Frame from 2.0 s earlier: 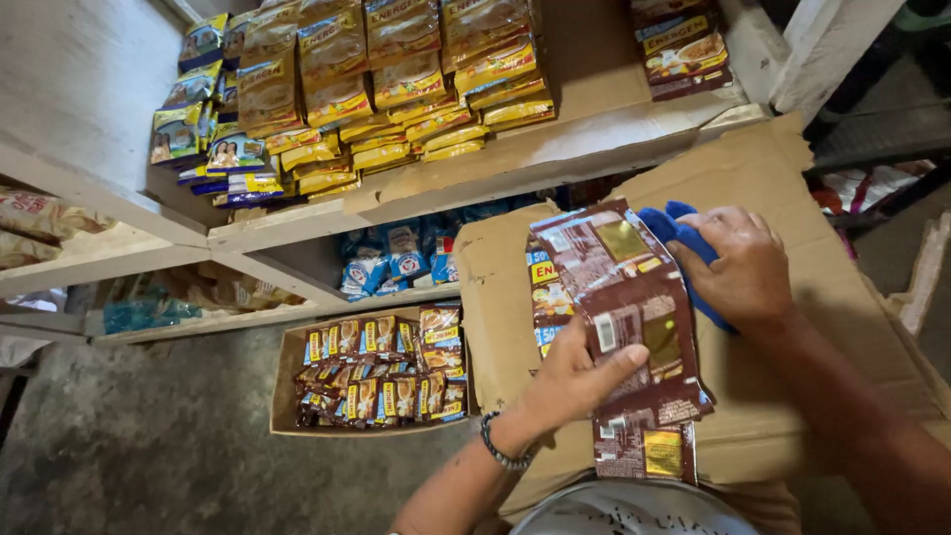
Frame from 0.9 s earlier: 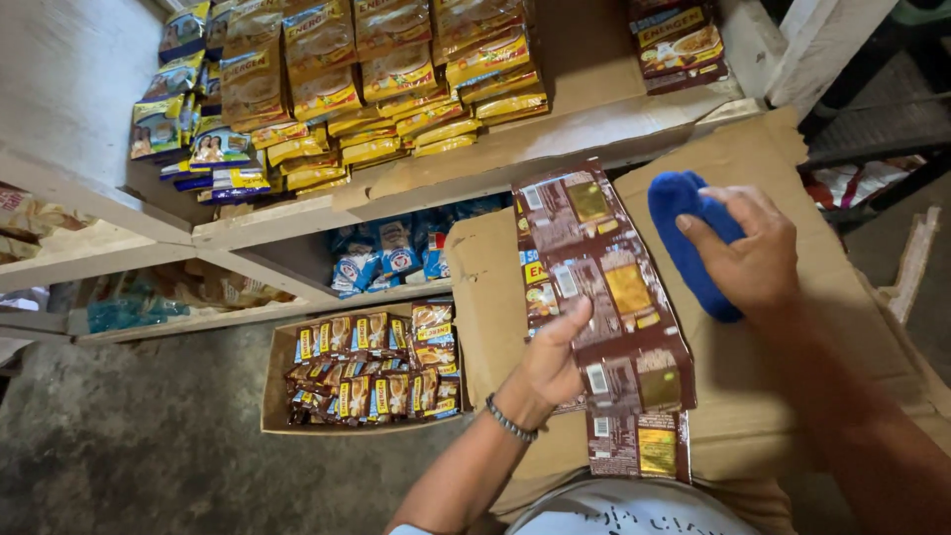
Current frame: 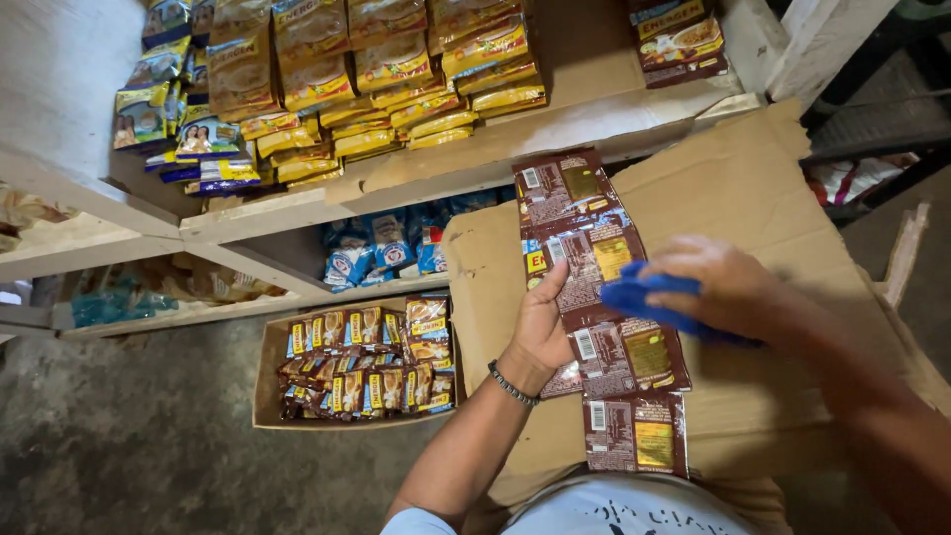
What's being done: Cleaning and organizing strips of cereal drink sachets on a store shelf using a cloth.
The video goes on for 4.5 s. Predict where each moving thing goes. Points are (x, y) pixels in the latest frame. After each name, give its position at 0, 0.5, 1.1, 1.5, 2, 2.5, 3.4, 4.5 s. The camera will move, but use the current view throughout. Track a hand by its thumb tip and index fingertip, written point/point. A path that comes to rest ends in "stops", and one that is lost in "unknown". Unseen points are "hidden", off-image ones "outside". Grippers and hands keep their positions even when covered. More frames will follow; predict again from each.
blue cloth: (661, 303) (621, 190) (591, 285) (645, 286) (576, 308) (664, 278) (717, 251) (781, 256)
brown Energen sachet strip: (597, 273) (604, 273) (597, 245) (595, 267) (594, 252) (605, 280) (634, 316) (636, 285)
left hand: (560, 257)/(608, 264) (549, 243)/(600, 248) (543, 219)/(580, 243) (555, 225)/(592, 228) (524, 236)/(583, 240) (594, 246)/(612, 247) (652, 421)/(617, 442) (600, 198)/(606, 186)
right hand: (654, 305)/(641, 280) (615, 185)/(616, 152) (577, 307)/(573, 287) (636, 303)/(639, 282) (569, 325)/(566, 308) (666, 288)/(673, 267) (708, 240)/(721, 213) (776, 228)/(770, 207)

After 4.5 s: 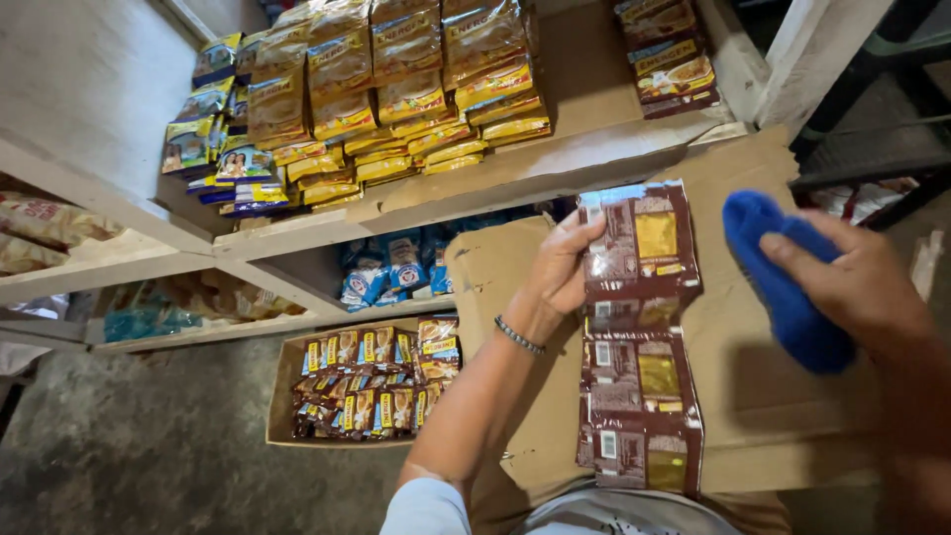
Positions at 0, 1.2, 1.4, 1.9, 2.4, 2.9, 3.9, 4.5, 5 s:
blue cloth: (782, 279) (627, 298) (627, 278) (608, 298) (610, 401) (655, 324) (579, 286) (691, 309) (702, 303)
brown Energen sachet strip: (639, 305) (645, 354) (643, 352) (642, 361) (640, 330) (641, 356) (644, 367) (647, 345) (641, 351)
left hand: (604, 221)/(610, 210) (564, 295)/(621, 300) (555, 295)/(615, 294) (548, 299)/(604, 299) (534, 296)/(607, 297) (546, 289)/(619, 293) (550, 295)/(607, 295) (588, 292)/(632, 298) (616, 433)/(623, 365)
right hand: (775, 252)/(770, 232) (642, 313)/(635, 288) (639, 292)/(637, 268) (609, 314)/(605, 291) (615, 431)/(599, 404) (658, 333)/(659, 308) (587, 300)/(569, 280) (693, 335)/(695, 303) (709, 322)/(713, 291)

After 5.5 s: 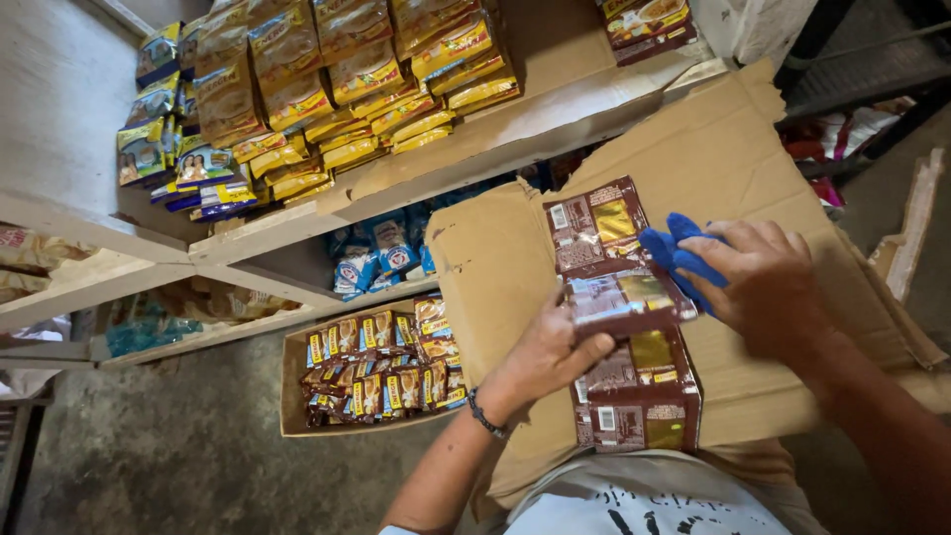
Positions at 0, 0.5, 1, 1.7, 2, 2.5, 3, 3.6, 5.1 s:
blue cloth: (684, 259) (735, 218) (609, 194) (583, 261) (595, 192) (574, 293) (602, 198) (627, 248) (566, 303)
brown Energen sachet strip: (624, 305) (630, 308) (635, 317) (637, 338) (628, 324) (611, 284) (617, 320) (614, 323) (602, 281)
left hand: (608, 342)/(617, 340) (577, 215)/(587, 247) (554, 224)/(588, 219) (522, 246)/(576, 244) (520, 238)/(590, 238) (515, 249)/(572, 262) (508, 243)/(578, 233) (498, 248)/(565, 227) (497, 243)/(562, 243)
right hand: (687, 276)/(689, 242) (729, 214)/(752, 185) (609, 201)/(607, 167) (599, 273)/(580, 254) (597, 205)/(596, 180) (565, 326)/(550, 300) (602, 208)/(605, 186) (625, 261)/(627, 237) (569, 316)/(550, 314)

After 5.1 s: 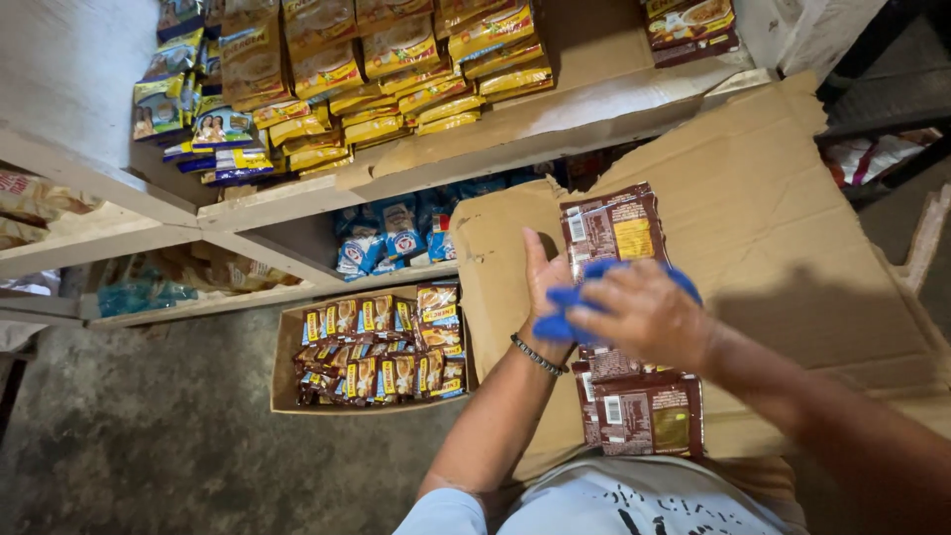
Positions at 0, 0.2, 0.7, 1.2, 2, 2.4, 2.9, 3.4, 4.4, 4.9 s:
blue cloth: (591, 302) (587, 227) (603, 212) (606, 314) (647, 163) (712, 145) (641, 153) (616, 197) (562, 259) (613, 217)
brown Energen sachet strip: (627, 282) (639, 324) (637, 328) (626, 281) (635, 317) (645, 296) (648, 272) (625, 282) (628, 221) (621, 287)
left hand: (522, 235)/(590, 241) (512, 240)/(563, 233) (513, 235)/(573, 233) (542, 226)/(602, 236) (595, 298)/(610, 299) (590, 204)/(610, 226) (537, 188)/(629, 196) (542, 212)/(585, 206) (575, 228)/(619, 219) (537, 228)/(588, 223)
right hand: (593, 315)/(575, 311) (595, 233)/(581, 217) (586, 234)/(585, 214) (608, 335)/(594, 321) (652, 178)/(652, 151) (708, 134)/(724, 104) (644, 167)/(652, 127) (627, 231)/(614, 199) (567, 274)/(556, 258) (641, 240)/(618, 218)

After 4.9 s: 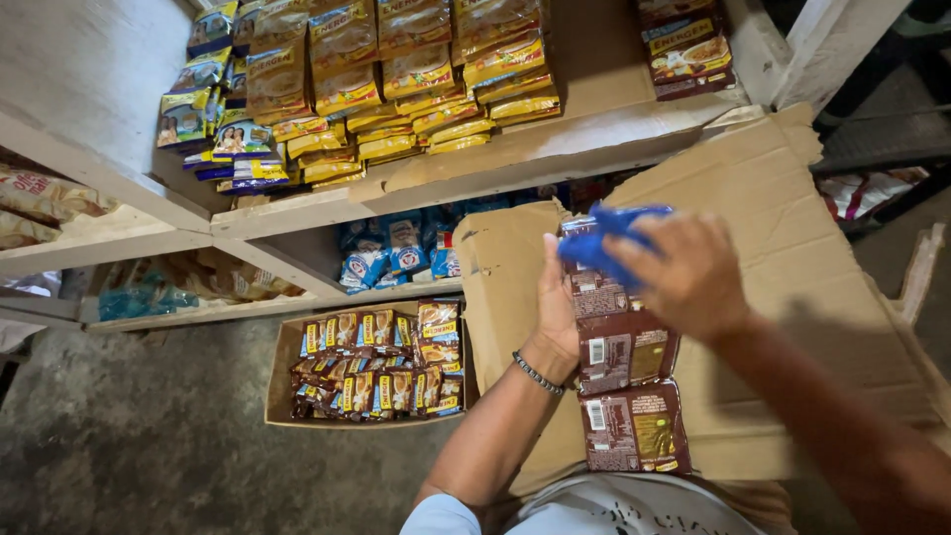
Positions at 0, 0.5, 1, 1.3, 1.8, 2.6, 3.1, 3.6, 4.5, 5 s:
blue cloth: (612, 241) (630, 203) (574, 268) (638, 231) (685, 229) (689, 231) (745, 220) (621, 235) (586, 238) (614, 310)
brown Energen sachet strip: (618, 309) (623, 304) (627, 299) (623, 306) (624, 307) (635, 331) (641, 293) (612, 293) (608, 305) (624, 268)
left hand: (539, 248)/(588, 246) (549, 245)/(604, 238) (552, 248)/(597, 242) (546, 251)/(603, 246) (545, 266)/(604, 268) (631, 459)/(644, 372) (601, 267)/(615, 267) (555, 256)/(602, 258) (511, 250)/(590, 249) (583, 265)/(589, 269)
right hand: (638, 264)/(617, 242) (643, 220)/(635, 193) (561, 292)/(546, 274) (648, 265)/(642, 228) (697, 250)/(702, 212) (689, 244)/(703, 217) (745, 216)/(761, 187) (619, 255)/(623, 229) (593, 259)/(590, 236) (625, 342)/(607, 323)

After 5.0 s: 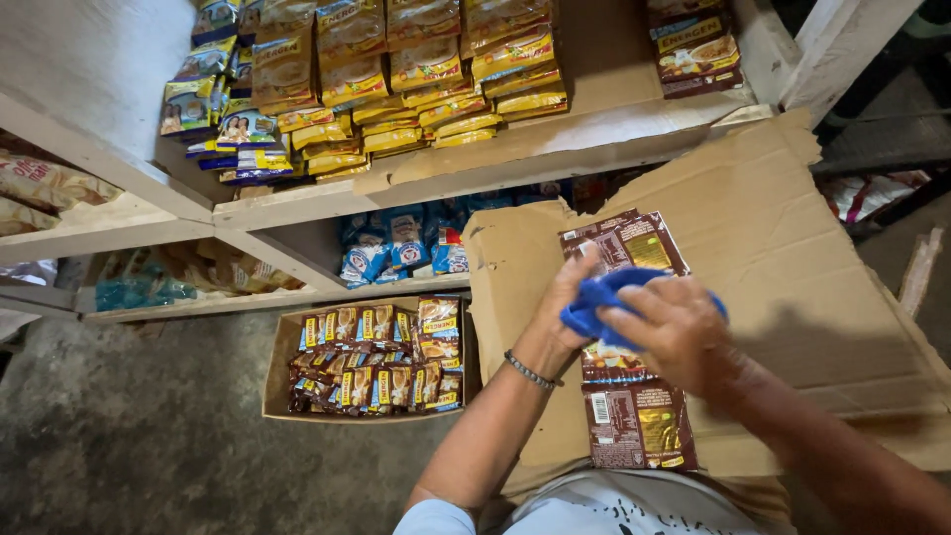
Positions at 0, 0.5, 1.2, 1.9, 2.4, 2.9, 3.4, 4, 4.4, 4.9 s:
blue cloth: (617, 302) (626, 200) (682, 290) (619, 239) (605, 355) (647, 445) (659, 462) stops
brown Energen sachet strip: (627, 260) (612, 271) (615, 268) (601, 291) (620, 269) (629, 222) (646, 181) (609, 147) (660, 235) (698, 222)
left hand: (587, 257)/(591, 261) (599, 285)/(597, 264) (609, 281)/(610, 267) (539, 246)/(601, 252) (586, 256)/(596, 252) (556, 170)/(583, 175) (536, 116)/(583, 103) (515, 4)/(553, 7) (575, 147)/(586, 174) (555, 226)/(604, 242)
right hand: (628, 333)/(611, 314) (627, 207)/(630, 183) (680, 309)/(694, 288) (610, 274)/(608, 239) (632, 383)/(613, 364) (643, 440)/(640, 428) (653, 299)/(664, 288) (693, 291)/(671, 283) (824, 240)/(800, 192) (915, 58)/(878, 73)

